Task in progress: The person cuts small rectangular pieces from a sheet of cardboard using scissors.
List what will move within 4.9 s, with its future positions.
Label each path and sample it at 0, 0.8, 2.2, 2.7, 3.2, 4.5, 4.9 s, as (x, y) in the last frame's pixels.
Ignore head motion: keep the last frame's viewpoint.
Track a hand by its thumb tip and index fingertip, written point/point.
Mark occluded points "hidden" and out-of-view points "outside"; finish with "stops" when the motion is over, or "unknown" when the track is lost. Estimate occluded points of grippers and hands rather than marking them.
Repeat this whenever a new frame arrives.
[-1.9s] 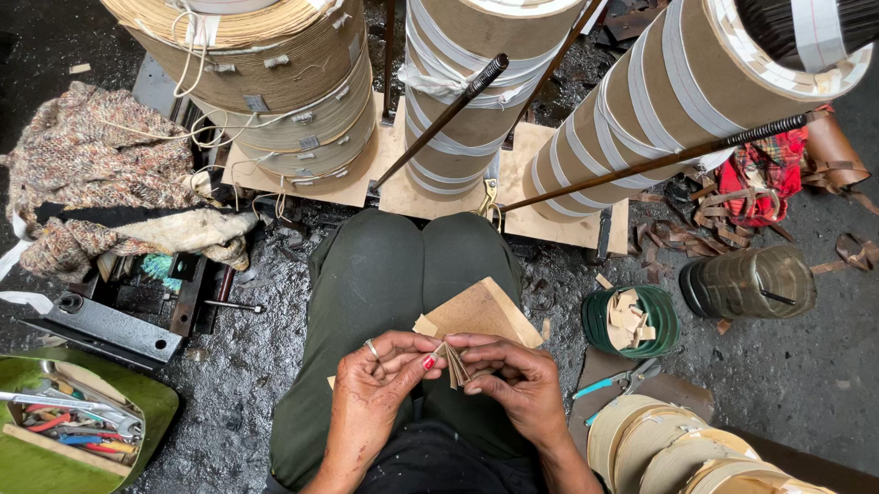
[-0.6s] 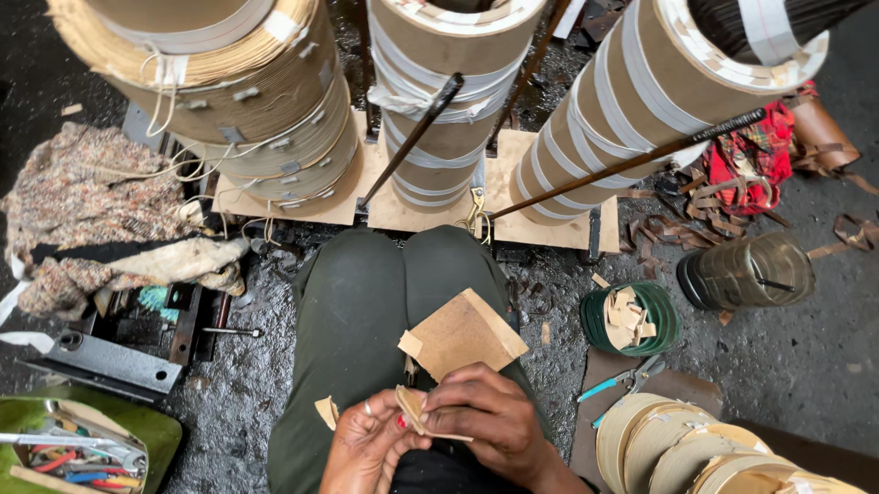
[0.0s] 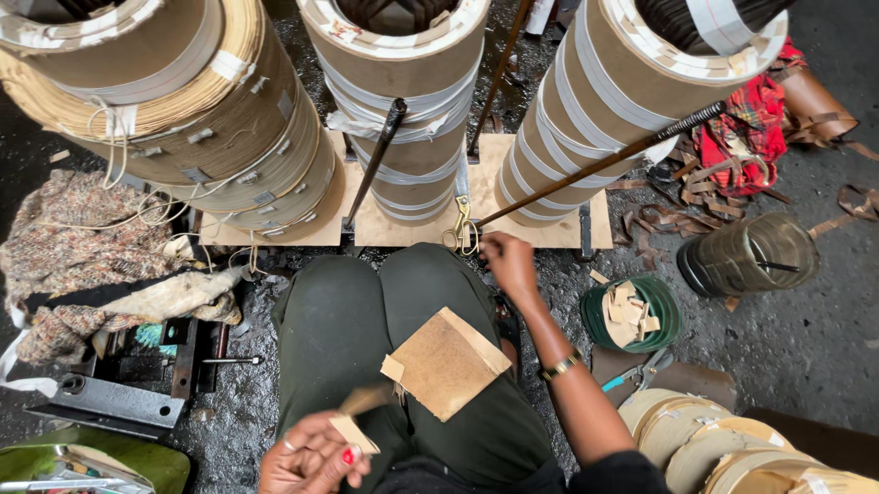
brass-handled scissors: (463, 214) (534, 281) (398, 421) (390, 423) (384, 422) (375, 420) (368, 426)
small cardboard piece: (354, 434) (302, 354) (325, 363) (335, 365) (347, 375) (351, 386) (359, 399)
tapered cardboard offcut: (365, 399) (255, 351) stops
left hand: (348, 451)/(345, 418) (305, 372)/(243, 324) (322, 382)/(314, 368) (324, 384)/(327, 376) (342, 395)/(344, 398) (343, 408)/(340, 403) (351, 421)/(348, 416)
right hand: (482, 246)/(482, 236) (543, 325)/(541, 317) (432, 474)/(441, 476) (426, 480)/(435, 480) (421, 480)/(424, 475) outside/(417, 477) outside/(411, 480)

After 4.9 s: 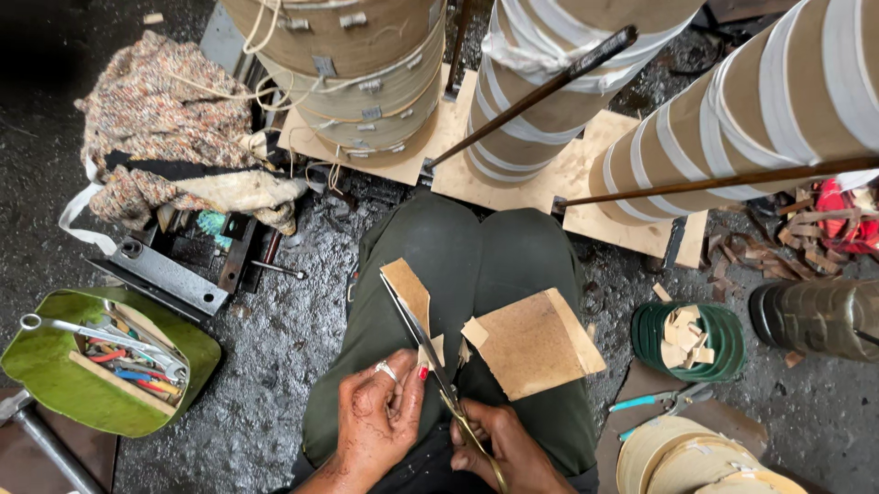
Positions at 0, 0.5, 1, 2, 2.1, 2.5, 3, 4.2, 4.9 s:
brass-handled scissors: (441, 381) (447, 388) (437, 393) (437, 387) (435, 388) (528, 375) (700, 417) (519, 383) (505, 406)
brown cardboard sheet: (536, 343) (536, 343) (536, 343) (536, 343) (536, 343) (536, 343) (536, 343) (437, 307) (399, 248)
small cardboard piece: (431, 353) (427, 347) (420, 346) (418, 346) (412, 345) (455, 394) hidden hidden hidden
tapered cardboard offcut: (408, 291) (408, 291) (408, 291) (408, 291) (408, 291) (438, 367) (763, 416) hidden hidden
left hand: (420, 371)/(418, 366) (418, 363)/(419, 365) (417, 360)/(414, 364) (419, 361)/(416, 367) (418, 358)/(411, 378) (438, 386)/(437, 387) (488, 384)/(489, 366) (392, 299)/(380, 266) (352, 255)/(359, 249)
right hand: (444, 459)/(460, 443) (442, 460)/(459, 444) (458, 465)/(426, 445) (429, 442)/(422, 439) (432, 452)/(428, 442) (472, 428)/(499, 407) (662, 398)/(679, 393) (547, 465)/(519, 438) (536, 471)/(529, 469)

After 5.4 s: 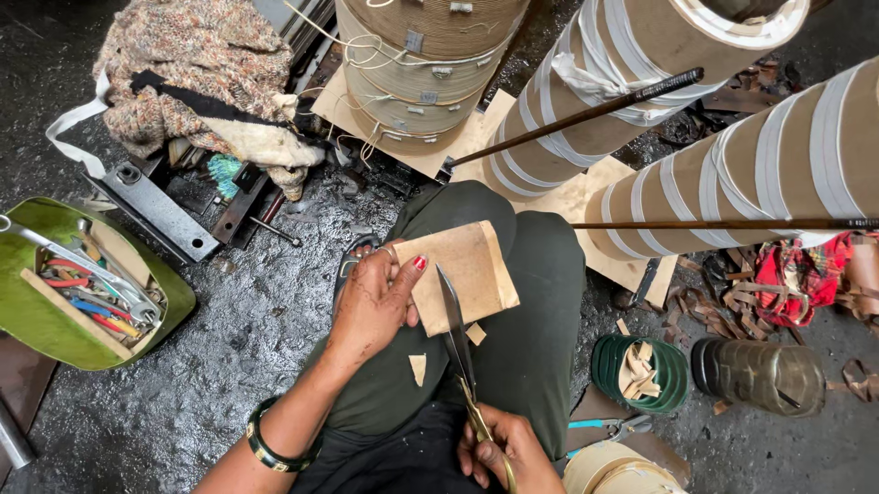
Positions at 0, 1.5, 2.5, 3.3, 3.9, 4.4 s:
brass-handled scissors: (467, 387) (453, 372) (455, 372) (452, 370) (452, 367) (451, 362)
brown cardboard sheet: (456, 277) (453, 274) (465, 296) (461, 289) (461, 296) (459, 301)
left hand: (422, 261)/(418, 259) (432, 296)/(420, 316) (432, 315)/(424, 325) (429, 308)/(422, 319) (433, 317)/(418, 339) (434, 323)/(412, 349)
right hand: (481, 445)/(471, 442) (445, 425)/(457, 438) (441, 426)/(448, 431) (441, 416)/(449, 429) (440, 417)/(450, 426) (439, 407)/(450, 423)

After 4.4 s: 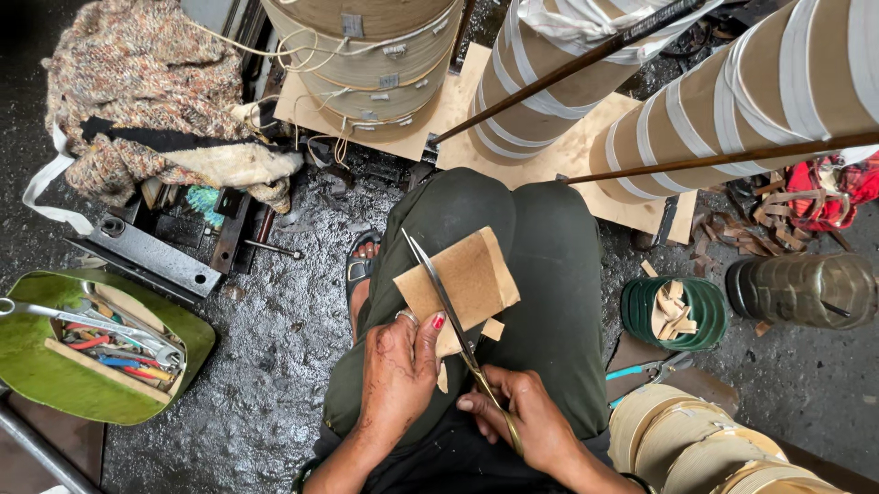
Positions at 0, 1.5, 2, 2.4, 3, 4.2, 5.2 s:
brass-handled scissors: (464, 349) (459, 342) (459, 328) (462, 316) (468, 302) (491, 340) (459, 366)
brown cardboard sheet: (457, 288) (465, 303) (470, 298) (475, 287) (487, 271) (492, 265) (492, 265)
rectangular cardboard strip: hidden hidden hidden hidden hidden (435, 368) (417, 333)
left hand: (437, 316)/(420, 347) (426, 294)/(425, 306) (431, 292)/(428, 303) (429, 285)/(431, 290) (442, 280)/(447, 288) (416, 348)/(425, 347) (411, 296)/(410, 302)
right hand: (460, 397)/(475, 409) (451, 390)/(466, 401) (451, 378)/(461, 388) (452, 371)/(467, 375) (467, 353)/(472, 363) (465, 405)/(489, 400) (466, 433)/(475, 431)

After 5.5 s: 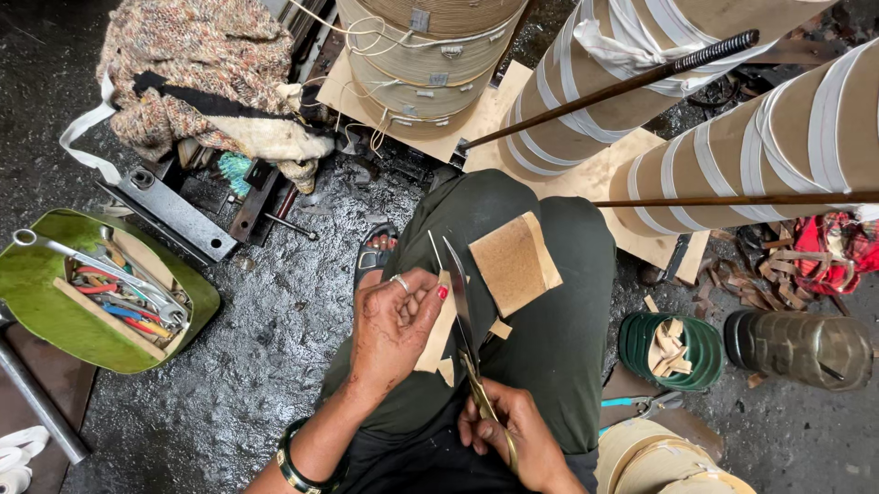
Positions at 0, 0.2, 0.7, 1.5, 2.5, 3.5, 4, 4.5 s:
rectangular cardboard strip: (438, 327) (441, 331) (438, 330) (442, 332) (448, 348) (457, 362) (453, 353) (452, 356)
left hand: (444, 287)/(437, 295) (445, 291)/(437, 300) (446, 296)/(436, 309) (445, 296)/(440, 306) (448, 313)/(443, 325) (452, 319)/(443, 344) (450, 311)/(442, 333) (448, 318)/(445, 337)
right hand: (463, 421)/(477, 419) (463, 420)/(474, 413) (460, 413)/(471, 406) (460, 406)/(464, 404) (456, 392)/(465, 395) (453, 410)/(471, 407) (450, 396)/(462, 406) (450, 398)/(462, 414)

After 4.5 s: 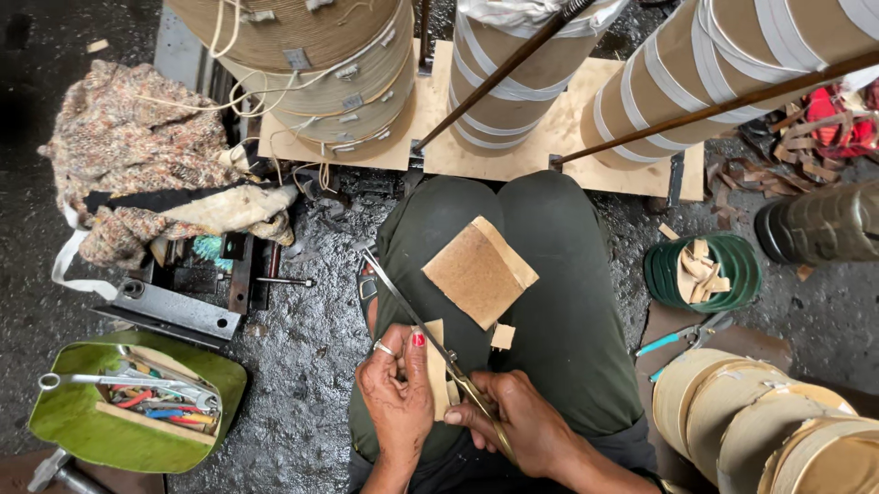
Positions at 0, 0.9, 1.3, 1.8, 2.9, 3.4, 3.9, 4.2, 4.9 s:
brass-handled scissors: (448, 360) (461, 327) (496, 315) (493, 351) (508, 352) (479, 370) (473, 356) (474, 357) (477, 371)
rectangular cardboard strip: (435, 370) (434, 394) (447, 380) (462, 398) (345, 351) (380, 323) (407, 330) (413, 328) (431, 353)
left hand: (421, 334)/(424, 353) (417, 365)/(423, 367) (418, 370)/(429, 367) (452, 394)/(455, 373) (327, 361)/(321, 364) (370, 340)/(360, 317) (400, 338)/(391, 323) (403, 333)/(414, 331) (427, 360)/(436, 350)
right hand: (446, 412)/(465, 422) (446, 412)/(465, 384) (465, 379)/(483, 368) (475, 383)/(495, 370) (526, 413)/(530, 410) (509, 445)/(514, 428) (494, 417)/(503, 418) (495, 415)/(506, 418) (494, 428)/(496, 419)

